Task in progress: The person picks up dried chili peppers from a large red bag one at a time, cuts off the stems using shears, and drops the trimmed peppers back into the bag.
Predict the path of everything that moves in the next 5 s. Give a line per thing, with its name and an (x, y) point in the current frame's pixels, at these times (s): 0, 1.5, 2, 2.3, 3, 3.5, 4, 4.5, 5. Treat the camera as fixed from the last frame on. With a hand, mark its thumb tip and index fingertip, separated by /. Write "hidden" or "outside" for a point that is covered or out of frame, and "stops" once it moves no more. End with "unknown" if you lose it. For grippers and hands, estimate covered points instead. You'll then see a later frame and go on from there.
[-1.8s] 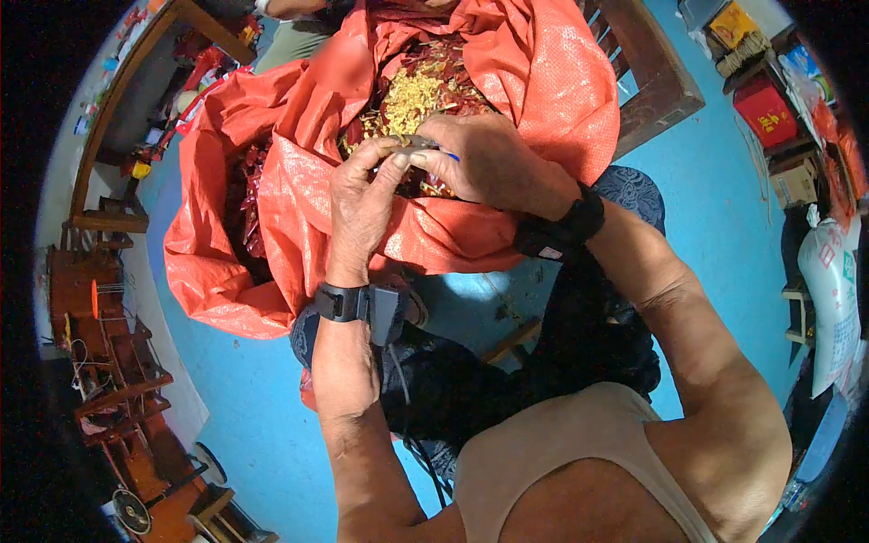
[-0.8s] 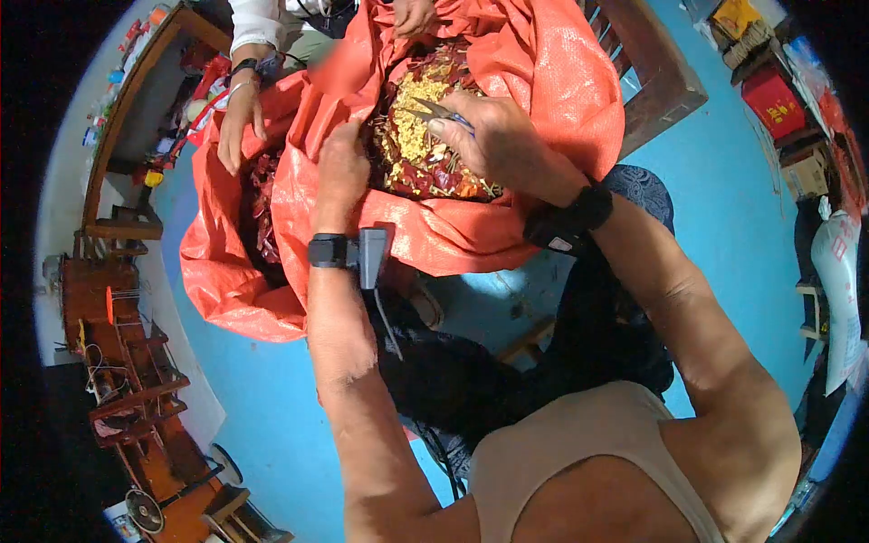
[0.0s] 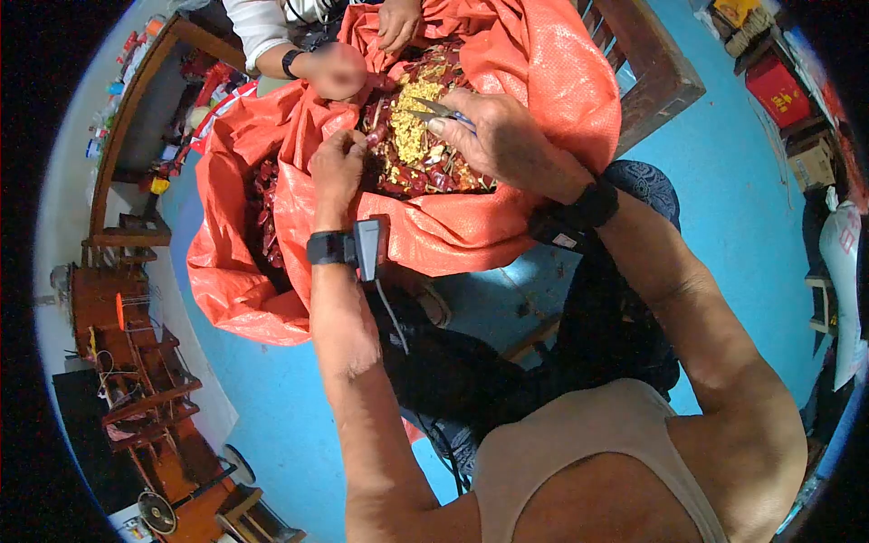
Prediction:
blue-handled shears: (451, 114) (458, 109) (438, 129) (438, 132) (477, 67) (478, 68) (440, 130) (436, 140) (441, 132)
dried red chili pepper: (375, 134) (404, 151) (411, 144) (408, 154) hidden hidden hidden hidden hidden
dried red chili pepper: hidden hidden hidden hidden hidden hidden (381, 148) (399, 148) hidden
left hand: (365, 143)/(357, 140) (404, 149)/(400, 138) (420, 154)/(415, 138) (401, 150)/(406, 138) (309, 144)/(311, 134) (435, 171)/(417, 162) (366, 145)/(361, 136) (411, 159)/(397, 130) (362, 155)/(359, 137)
right hand: (435, 128)/(448, 115) (432, 119)/(442, 121) (419, 144)/(425, 126) (419, 151)/(434, 140) (449, 79)/(452, 97) (449, 78)/(458, 101) (417, 146)/(420, 131) (416, 159)/(425, 149) (417, 147)/(421, 145)

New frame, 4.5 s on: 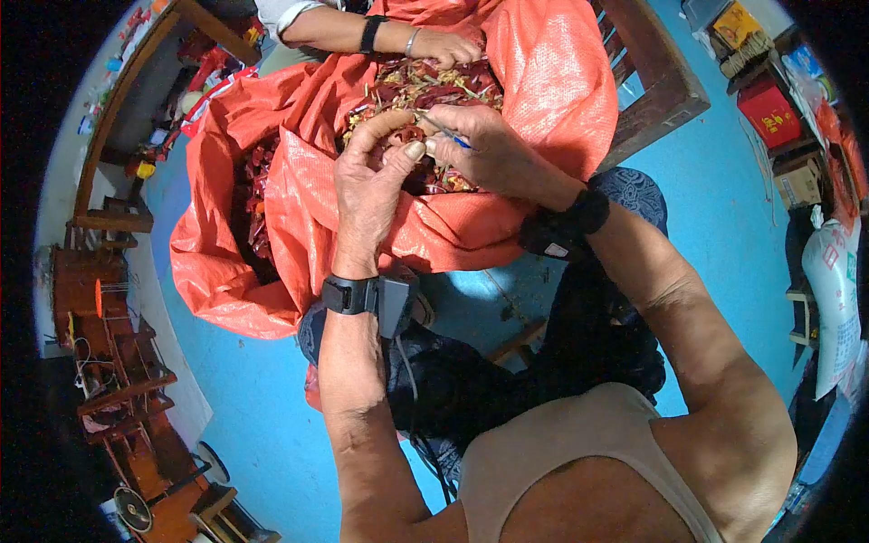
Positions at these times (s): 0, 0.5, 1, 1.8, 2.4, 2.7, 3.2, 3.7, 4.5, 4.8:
blue-handled shears: (447, 132) (453, 123) (473, 88) (462, 97) (461, 93) (472, 82) (476, 78) (456, 116) (472, 89) (460, 95)
blackish dried chili pepper: (441, 113) (441, 113) (441, 113) (419, 119) (335, 161) hidden hidden hidden hidden hidden
left hand: (421, 148)/(408, 117) (371, 140)/(370, 120) (345, 122)/(346, 112) (411, 139)/(417, 131) (319, 131)/(328, 119) (287, 132)/(298, 124) (445, 156)/(431, 152) (402, 131)/(402, 116) (421, 138)/(420, 136) (428, 151)/(421, 108)
right hand: (425, 148)/(434, 140) (428, 136)/(431, 135) (449, 96)/(451, 99) (431, 117)/(439, 128) (442, 102)/(446, 114) (455, 91)/(445, 103) (455, 82)/(454, 98) (428, 125)/(444, 136) (445, 101)/(462, 121) (439, 118)/(460, 138)

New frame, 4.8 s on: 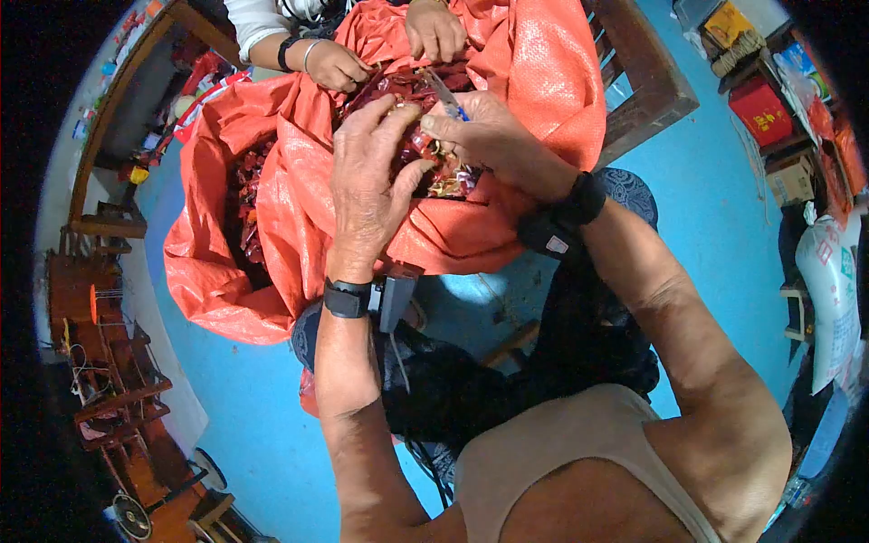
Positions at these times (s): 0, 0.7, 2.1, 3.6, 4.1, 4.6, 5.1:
blue-handled shears: (448, 99) (436, 116) (430, 141) (462, 89) (462, 121) (430, 135) (447, 121)
dried red chili pepper: hidden (387, 144) (423, 166) hidden hidden hidden hidden
left hand: (416, 155)/(409, 113) (379, 132)/(388, 112) (418, 159)/(418, 160) (250, 152)/(233, 151) (354, 144)/(346, 149) (405, 145)/(401, 145) (417, 143)/(430, 143)
right hand: (427, 123)/(448, 142) (423, 116)/(419, 117) (421, 149)/(429, 138) (431, 105)/(439, 116) (431, 135)/(444, 135) (414, 153)/(425, 137) (421, 137)/(428, 140)

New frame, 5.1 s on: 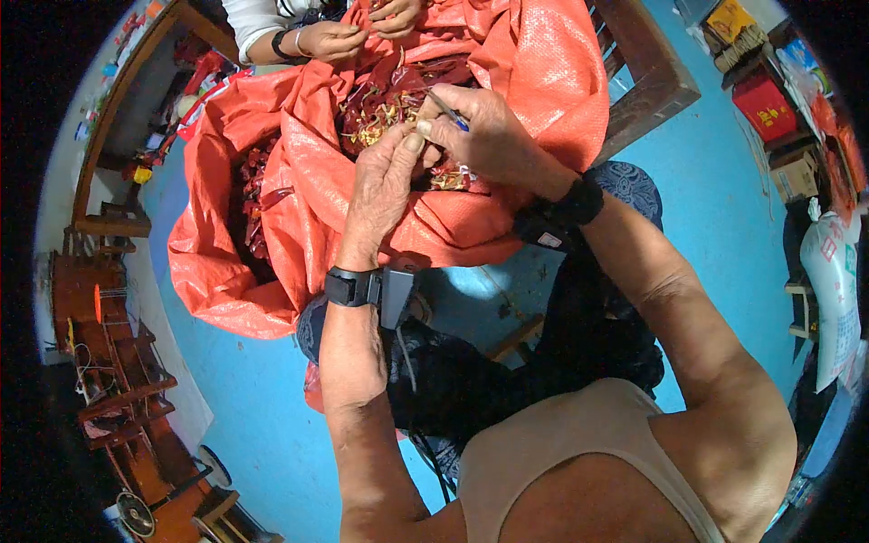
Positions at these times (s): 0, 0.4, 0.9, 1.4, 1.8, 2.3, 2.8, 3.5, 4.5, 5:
blue-handled shears: (451, 114) (448, 124) (466, 132) (453, 116) (467, 138) (481, 114) (461, 132) (761, 165) (711, 133) (435, 97)
dried red chili pepper: (422, 153) (423, 144) (425, 130) (425, 142) (426, 154) hidden hidden hidden hidden hidden
dried red chili pepper: hidden hidden hidden hidden hidden hidden hidden hidden (401, 133) (387, 115)
left hand: (421, 137)/(435, 137) (423, 145)/(421, 140) (422, 130)/(417, 125) (434, 152)/(428, 138) (427, 157)/(435, 166) (324, 134)/(334, 137) (298, 147)/(287, 128) (380, 147)/(378, 142) (396, 133)/(392, 115) (384, 125)/(381, 107)
right hand: (425, 130)/(432, 133) (418, 136)/(435, 136) (432, 115)/(454, 137) (428, 134)/(434, 132) (432, 129)/(456, 151) (449, 102)/(472, 122) (423, 132)/(445, 161) (734, 128)/(722, 115) (676, 104)/(635, 103) (410, 117)/(414, 125)

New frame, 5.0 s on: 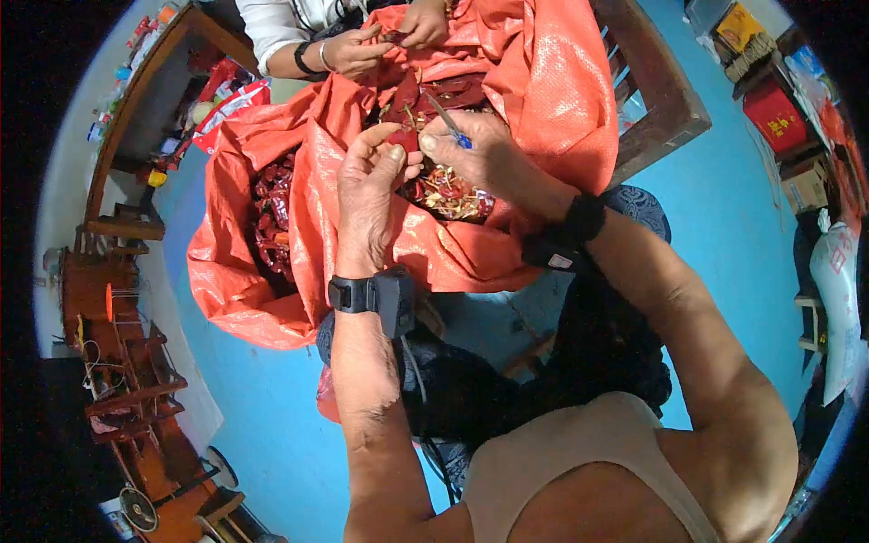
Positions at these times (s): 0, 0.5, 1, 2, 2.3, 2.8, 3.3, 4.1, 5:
blue-handled shears: (451, 125) (471, 120) (496, 91) (483, 100) (473, 114) (463, 138) (482, 152) (501, 96) (716, 82)
dried red chili pepper: hidden hidden hidden (428, 130) (438, 145) (441, 158) (440, 167) hidden hidden
left hand: (400, 150)/(397, 132) (413, 153)/(410, 136) (303, 144)/(301, 138) (415, 138)/(423, 133) (426, 143)/(436, 138) (440, 156)/(441, 156) (440, 158)/(452, 163) (443, 166)/(448, 170) (414, 118)/(399, 120)
right hand: (426, 145)/(430, 152) (438, 144)/(435, 145) (456, 106)/(456, 110) (457, 110)/(459, 129) (441, 127)/(439, 139) (444, 155)/(454, 145) (452, 141)/(473, 170) (476, 89)/(480, 113) (690, 60)/(691, 56)

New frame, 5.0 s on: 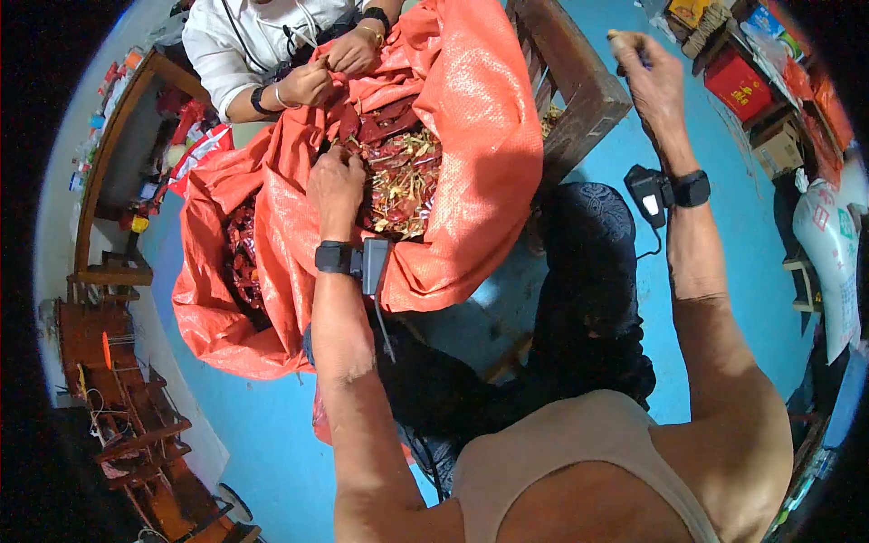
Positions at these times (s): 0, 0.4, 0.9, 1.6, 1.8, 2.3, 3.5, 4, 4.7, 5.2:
blue-handled shears: (644, 60) (718, 105) (396, 150) (393, 167) (393, 173) (419, 156) (416, 171) (396, 169) (391, 175) (392, 189)
dried red chili pepper: (349, 128) (327, 142) (358, 146) hidden hidden hidden hidden hidden hidden hidden
dried red chili pepper: hidden hidden hidden hidden hidden hidden (346, 210) (346, 180) (362, 192) (359, 210)
left hand: (355, 151)/(343, 154) (330, 169)/(332, 174) (366, 182)/(362, 183) (367, 195)/(367, 177) (368, 202)/(368, 185) (221, 214)/(211, 206) (347, 217)/(337, 211) (340, 192)/(343, 184) (354, 196)/(351, 175) (379, 214)/(364, 194)
right hand: (611, 43)/(615, 39) (689, 45)/(627, 30) (373, 170)/(388, 189) (379, 194)/(393, 192) (379, 197)/(389, 193) (386, 156)/(379, 167) (390, 188)/(396, 183) (377, 193)/(387, 183) (375, 192)/(386, 183) (374, 207)/(378, 194)

